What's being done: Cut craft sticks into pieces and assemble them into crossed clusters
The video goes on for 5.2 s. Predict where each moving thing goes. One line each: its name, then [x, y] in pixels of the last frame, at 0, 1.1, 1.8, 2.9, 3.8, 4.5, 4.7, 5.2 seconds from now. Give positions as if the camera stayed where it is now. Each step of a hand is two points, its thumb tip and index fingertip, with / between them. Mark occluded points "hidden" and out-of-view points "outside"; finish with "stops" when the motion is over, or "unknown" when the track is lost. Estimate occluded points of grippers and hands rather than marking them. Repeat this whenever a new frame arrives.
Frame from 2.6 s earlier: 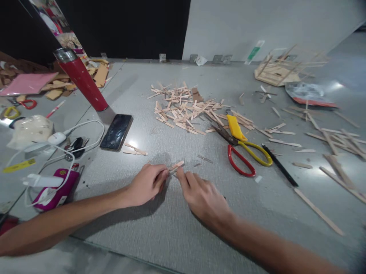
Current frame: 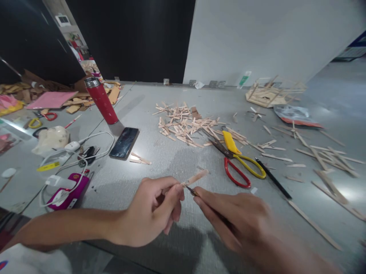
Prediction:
craft knife with gold handle: [206, 204] [195, 197] [197, 195] [212, 205] [221, 177] [232, 192] [239, 197] [238, 196]
notched craft stick: [194, 179] [190, 181] [185, 167] [188, 174] [189, 170] [204, 185] [205, 188] [204, 189]
left hand: [186, 183]/[179, 209] [191, 188]/[182, 209] [178, 185]/[177, 200] [185, 196]/[183, 211] [183, 188]/[188, 197] [190, 195]/[194, 206] [191, 199]/[192, 205] [191, 201]/[190, 201]
right hand: [206, 203]/[191, 210] [221, 218]/[191, 198] [197, 201]/[189, 189] [191, 189]/[187, 185] [194, 172]/[200, 163] [200, 179]/[200, 190] [201, 182]/[202, 189] [200, 183]/[201, 190]

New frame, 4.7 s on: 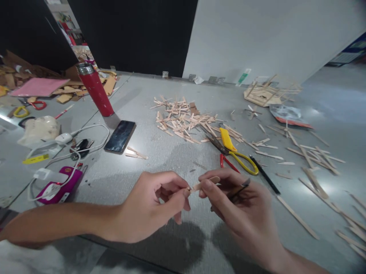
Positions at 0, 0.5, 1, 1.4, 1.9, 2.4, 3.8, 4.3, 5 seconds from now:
craft knife with gold handle: [237, 193] [237, 192] [216, 192] [206, 199] [194, 193] [200, 195] [230, 175] stops
notched craft stick: [204, 183] [202, 184] [192, 164] [193, 169] [189, 169] [186, 164] [198, 176] [196, 183] [197, 182]
left hand: [189, 194]/[190, 200] [189, 196]/[187, 197] [179, 181]/[181, 187] [181, 186]/[181, 190] [175, 184]/[179, 188] [179, 181]/[179, 192] [188, 184]/[192, 185] [191, 184]/[189, 191] [194, 186]/[194, 194]
right hand: [200, 178]/[200, 185] [199, 178]/[200, 185] [205, 191]/[193, 188] [196, 194]/[181, 193] [184, 189]/[191, 223] [190, 191]/[189, 216] [199, 168]/[210, 172] [200, 169]/[202, 175] [202, 166]/[206, 174]

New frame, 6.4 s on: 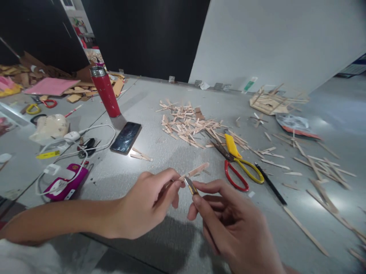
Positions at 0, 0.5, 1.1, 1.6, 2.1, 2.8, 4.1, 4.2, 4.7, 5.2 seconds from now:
craft knife with gold handle: [197, 196] [199, 200] [200, 199] [199, 195] [202, 197] [204, 198] [203, 194] [202, 195] [207, 200] [215, 213]
notched craft stick: [194, 171] [193, 170] [195, 171] [193, 172] [195, 171] [198, 175] [194, 168] [191, 163] [200, 170] [200, 172]
left hand: [183, 182]/[178, 201] [179, 187]/[184, 192] [179, 188]/[186, 190] [178, 188]/[187, 187] [179, 185]/[187, 187] [182, 188]/[190, 190] [184, 178]/[187, 188] [183, 172]/[186, 181] [185, 182]/[188, 196] [185, 184]/[188, 195]
right hand: [190, 193]/[189, 193] [189, 190]/[187, 194] [188, 194]/[189, 194] [191, 192]/[189, 196] [192, 185]/[187, 187] [194, 191]/[190, 192] [192, 187]/[192, 189] [198, 193]/[192, 194] [196, 189]/[194, 192] [197, 186]/[193, 193]

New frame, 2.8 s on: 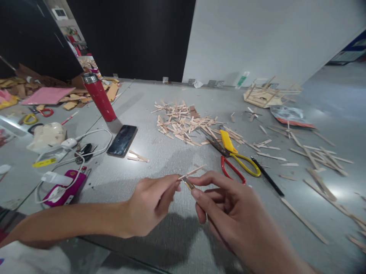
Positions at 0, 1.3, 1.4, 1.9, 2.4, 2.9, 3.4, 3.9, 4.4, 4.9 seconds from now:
craft knife with gold handle: [196, 194] [194, 190] [194, 192] [197, 196] [205, 208] [195, 194] [198, 192] [207, 178] [196, 203] [187, 199]
notched craft stick: [190, 173] [186, 165] [183, 160] [187, 166] [191, 169] [192, 172] [193, 171] [185, 159] [168, 171] [151, 172]
left hand: [175, 186]/[184, 188] [176, 176]/[181, 186] [175, 171]/[180, 179] [177, 180]/[181, 193] [177, 182]/[181, 192] [178, 187]/[181, 196] [177, 186]/[182, 193] [174, 167]/[178, 176] [164, 174]/[157, 180] [158, 191]/[147, 195]
right hand: [186, 189]/[183, 190] [184, 185]/[185, 187] [190, 190]/[185, 191] [186, 186]/[187, 189] [187, 183]/[186, 190] [188, 190]/[185, 193] [194, 189]/[188, 189] [209, 183]/[202, 179] [189, 187]/[183, 182] [188, 174]/[180, 170]

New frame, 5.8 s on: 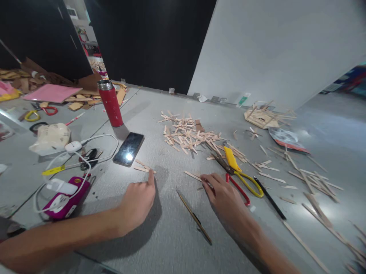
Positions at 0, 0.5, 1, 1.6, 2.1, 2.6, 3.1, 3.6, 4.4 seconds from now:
craft knife with gold handle: [194, 217] [204, 206] [208, 175] hidden hidden hidden hidden [226, 190] [226, 190]
notched craft stick: [145, 167] [166, 183] stops
red and yellow scissors: [231, 170] [231, 170] [231, 170] [231, 170] [231, 170] [231, 170] [230, 168] [259, 183] [258, 182]
yellow utility knife: [231, 158] [231, 158] [231, 158] [231, 158] [231, 158] [231, 158] [232, 155] [249, 155] [249, 155]
left hand: [147, 188]/[152, 172] [160, 184]/[163, 178] [160, 183]/[164, 177] [157, 187]/[163, 184] [157, 186]/[162, 184] [158, 186]/[164, 186] [163, 185]/[167, 187] [162, 187]/[166, 189] [164, 189]/[170, 190]
right hand: [205, 182]/[199, 179] [200, 193]/[193, 192] [201, 191]/[194, 185] [208, 190]/[207, 183] [205, 191]/[200, 183] [200, 183]/[194, 176] [224, 173]/[223, 167] [241, 169]/[238, 168] [228, 169]/[223, 166]

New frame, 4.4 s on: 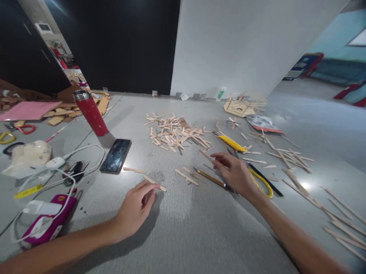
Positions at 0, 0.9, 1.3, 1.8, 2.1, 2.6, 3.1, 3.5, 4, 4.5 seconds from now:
notched craft stick: [134, 170] [134, 170] [134, 170] [134, 170] [134, 170] [134, 170] [140, 167] [141, 165] [160, 173] [165, 183]
wooden craft stick: [208, 157] [175, 199] [175, 204] [146, 169] [128, 156] [121, 151] [126, 162] [129, 166] [135, 172] [143, 180]
left hand: [155, 191]/[161, 190] [163, 195]/[167, 196] [169, 213]/[168, 219] [148, 177]/[150, 184] [131, 166]/[136, 169] [121, 166]/[124, 168] [118, 188]/[134, 177] [126, 180]/[134, 179] [152, 184]/[140, 185] [155, 191]/[148, 190]
right hand: [214, 160]/[209, 159] [187, 196]/[186, 196] [186, 198]/[185, 197] [181, 202]/[171, 199] [177, 208]/[166, 196] [178, 216]/[168, 210] [178, 215]/[166, 211] [177, 214]/[166, 210] [177, 212]/[166, 207] [178, 212]/[167, 207]

